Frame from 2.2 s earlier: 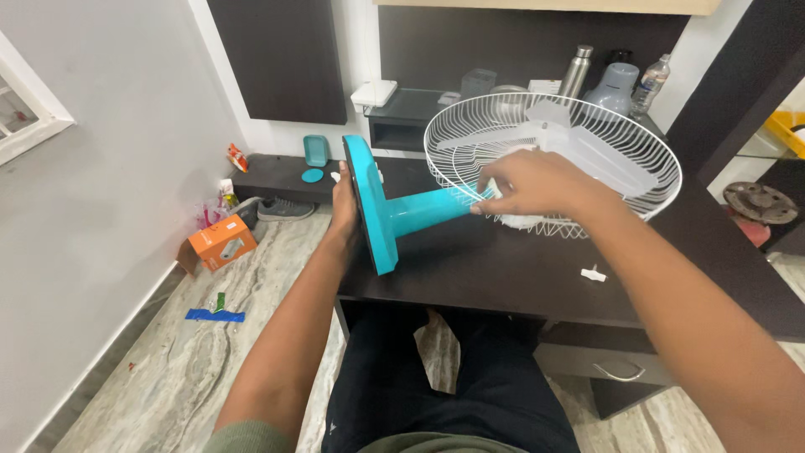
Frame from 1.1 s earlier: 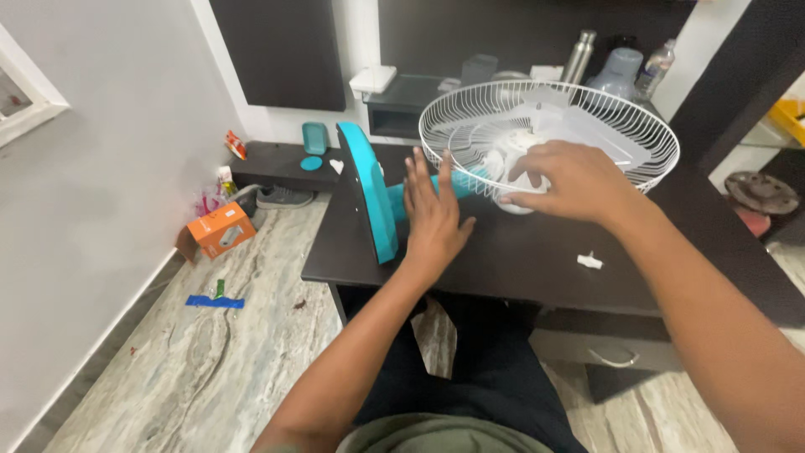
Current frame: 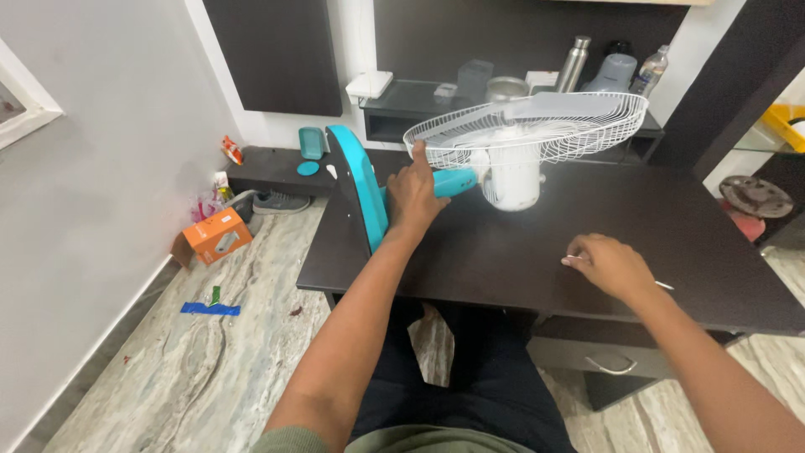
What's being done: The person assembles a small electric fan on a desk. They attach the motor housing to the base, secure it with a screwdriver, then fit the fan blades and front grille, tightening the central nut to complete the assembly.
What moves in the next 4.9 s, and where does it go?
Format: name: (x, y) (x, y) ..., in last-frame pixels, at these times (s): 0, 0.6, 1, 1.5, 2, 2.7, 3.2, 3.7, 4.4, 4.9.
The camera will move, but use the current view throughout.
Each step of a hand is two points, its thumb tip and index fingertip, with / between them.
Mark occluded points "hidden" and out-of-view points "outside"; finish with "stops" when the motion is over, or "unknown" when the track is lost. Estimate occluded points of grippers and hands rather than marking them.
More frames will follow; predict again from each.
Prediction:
teal and white table fan: (481, 170) (486, 178) (484, 177) (491, 185) (519, 197) (510, 198) (511, 197) (515, 200) (518, 201) (522, 199)
left hand: (446, 202)/(418, 143) (442, 191)/(423, 164) (441, 187)/(422, 162) (448, 186)/(423, 158) (487, 183)/(452, 160) (470, 227)/(442, 140) (431, 219)/(444, 197) (441, 238)/(440, 206) stops
right hand: (563, 261)/(572, 255) (546, 203)/(553, 196) (518, 191)/(526, 175) (518, 207)/(546, 172) (555, 222)/(578, 211) (560, 232)/(587, 209) (562, 230)/(583, 205) (559, 230)/(585, 204) (576, 207)/(592, 202) (583, 218)/(575, 193)

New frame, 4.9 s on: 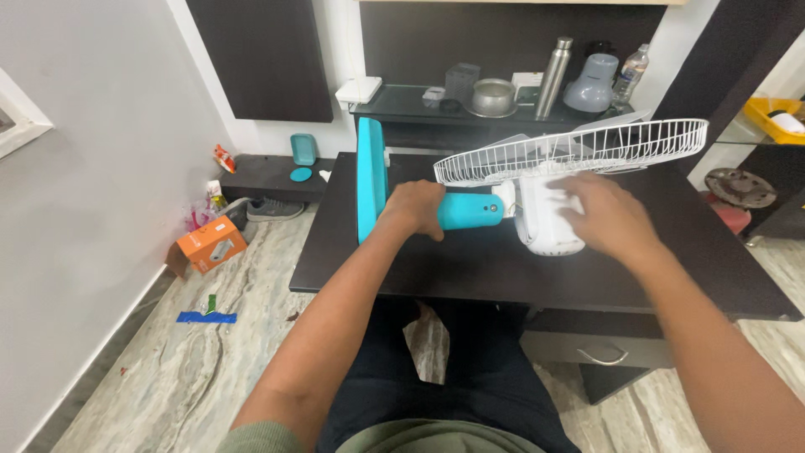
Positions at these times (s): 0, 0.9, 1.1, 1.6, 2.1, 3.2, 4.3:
screwdriver: hidden (576, 213) (578, 217) (582, 226) (591, 217) (589, 202) hidden
right hand: (565, 214)/(556, 190) (487, 215)/(485, 206) (485, 217)/(485, 190) (481, 219)/(502, 212) (494, 216)/(503, 208) (494, 216)/(496, 198) (483, 208)/(503, 220)

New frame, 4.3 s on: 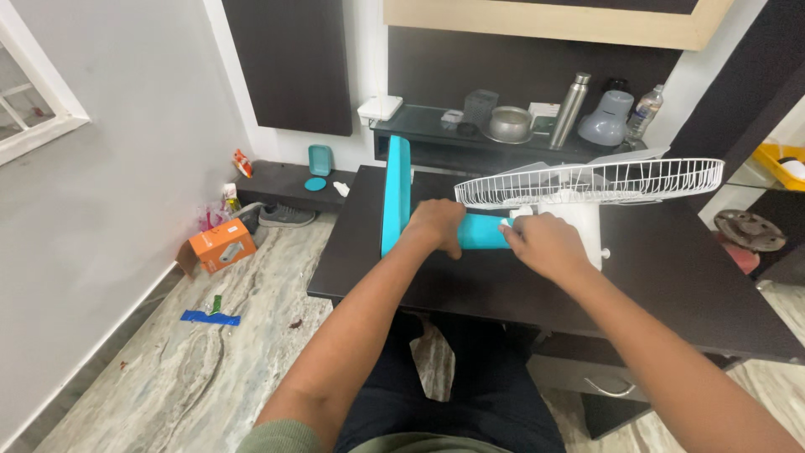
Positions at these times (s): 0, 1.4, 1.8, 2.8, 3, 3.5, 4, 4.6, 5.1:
right hand: (503, 228)/(521, 241) (495, 262)/(500, 241) (498, 264)/(500, 243) (508, 253)/(511, 229) (502, 259)/(508, 243) (509, 254)/(521, 242) (506, 259)/(514, 245) (502, 260)/(496, 232) (501, 267)/(499, 241)

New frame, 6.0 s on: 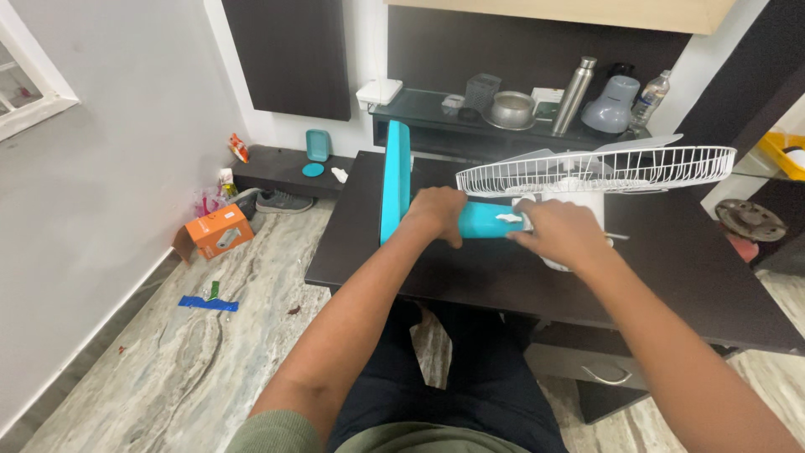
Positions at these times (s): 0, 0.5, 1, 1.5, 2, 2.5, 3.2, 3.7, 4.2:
screwdriver: (614, 237) (616, 234) (653, 278) (728, 366) outside outside outside hidden hidden
right hand: (510, 238)/(518, 214) (513, 237)/(517, 213) (506, 261)/(500, 232) (606, 365)/(570, 326) outside outside outside unknown

